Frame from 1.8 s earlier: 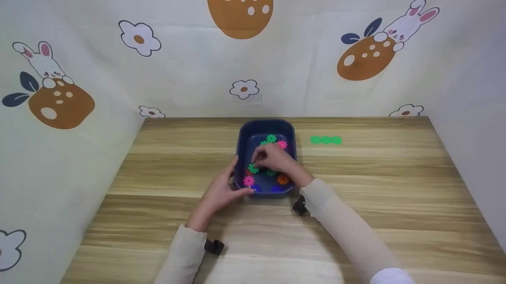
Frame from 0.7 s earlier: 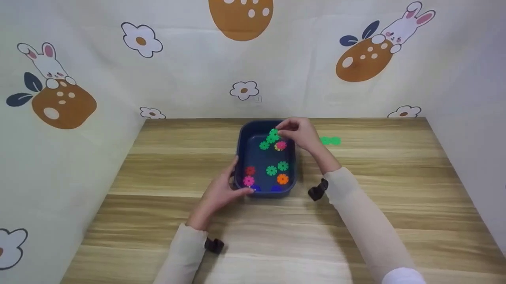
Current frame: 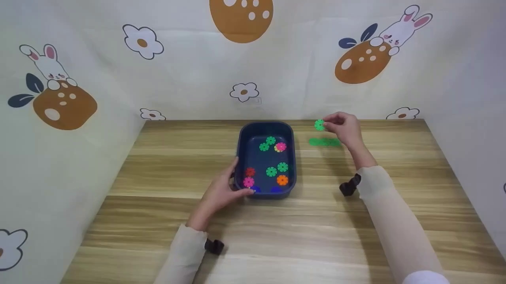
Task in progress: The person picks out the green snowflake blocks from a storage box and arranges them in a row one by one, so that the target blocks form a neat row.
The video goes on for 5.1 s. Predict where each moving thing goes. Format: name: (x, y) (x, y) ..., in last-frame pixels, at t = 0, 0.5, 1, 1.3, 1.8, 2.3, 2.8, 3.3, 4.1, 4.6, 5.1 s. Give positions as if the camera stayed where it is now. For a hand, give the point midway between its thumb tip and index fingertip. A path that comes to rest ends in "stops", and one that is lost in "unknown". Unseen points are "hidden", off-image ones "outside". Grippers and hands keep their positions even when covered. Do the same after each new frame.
green snowflake block: (319, 125) (342, 133) (347, 139) stops
right hand: (320, 124) (344, 132) (348, 139) (348, 141) (348, 142) (350, 140) (345, 135) (329, 132) (296, 136) (274, 147) (258, 169)

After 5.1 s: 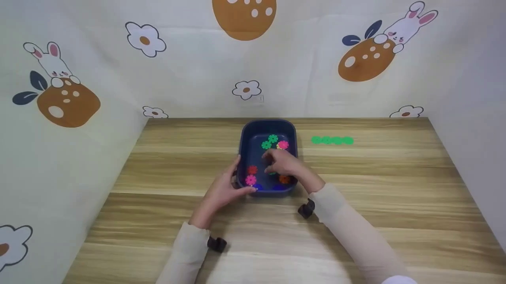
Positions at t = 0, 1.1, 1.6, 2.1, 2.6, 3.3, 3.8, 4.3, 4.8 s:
green snowflake block: (272, 171) (257, 167) (259, 154) (279, 131) (325, 120) (360, 138) (358, 140) stops
right hand: (261, 167) (255, 166) (258, 153) (280, 131) (326, 120) (361, 138) (361, 140) (354, 131) (324, 123)

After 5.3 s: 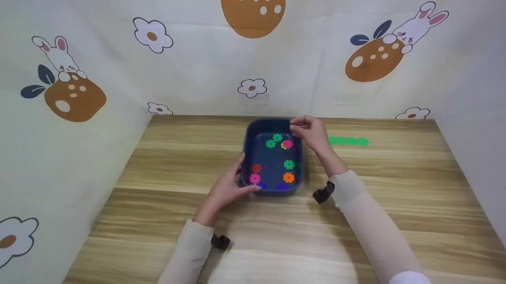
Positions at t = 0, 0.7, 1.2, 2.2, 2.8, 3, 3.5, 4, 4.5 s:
green snowflake block: (270, 144) (266, 147) (264, 157) (259, 156) (287, 128) (309, 122) (360, 126) (376, 141) (373, 142)
right hand: (288, 127) (263, 145) (261, 158) (259, 153) (289, 127) (310, 121) (362, 127) (377, 141) (375, 143)

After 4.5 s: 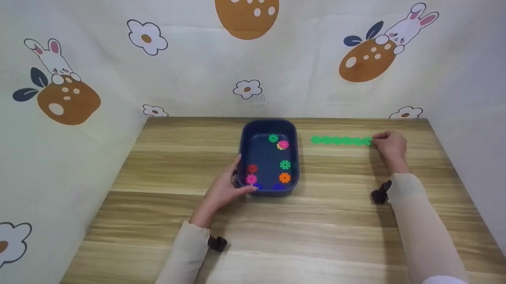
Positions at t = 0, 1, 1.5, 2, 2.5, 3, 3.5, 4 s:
green snowflake block: (273, 138) (273, 138) (273, 138) (271, 138) (260, 156) (263, 158) (258, 155) (273, 130)
right hand: (369, 142) (349, 124) (295, 123) (266, 137) (258, 156) (261, 160) (256, 153) (274, 129)

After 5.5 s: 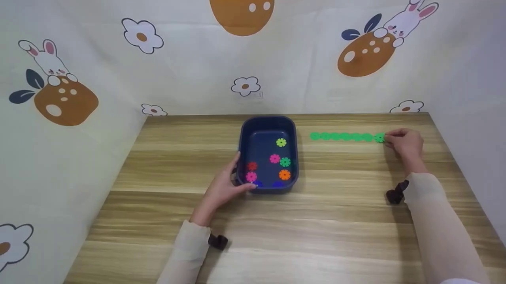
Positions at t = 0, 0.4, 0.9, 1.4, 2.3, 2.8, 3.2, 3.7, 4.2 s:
green snowflake block: (285, 162) (285, 162) (285, 162) (285, 162) (285, 162) (285, 162) (274, 172) (261, 184) (262, 183)
right hand: (382, 138) (381, 139) (382, 138) (368, 130) (301, 132) (263, 146) (259, 161) (261, 186) (262, 185)

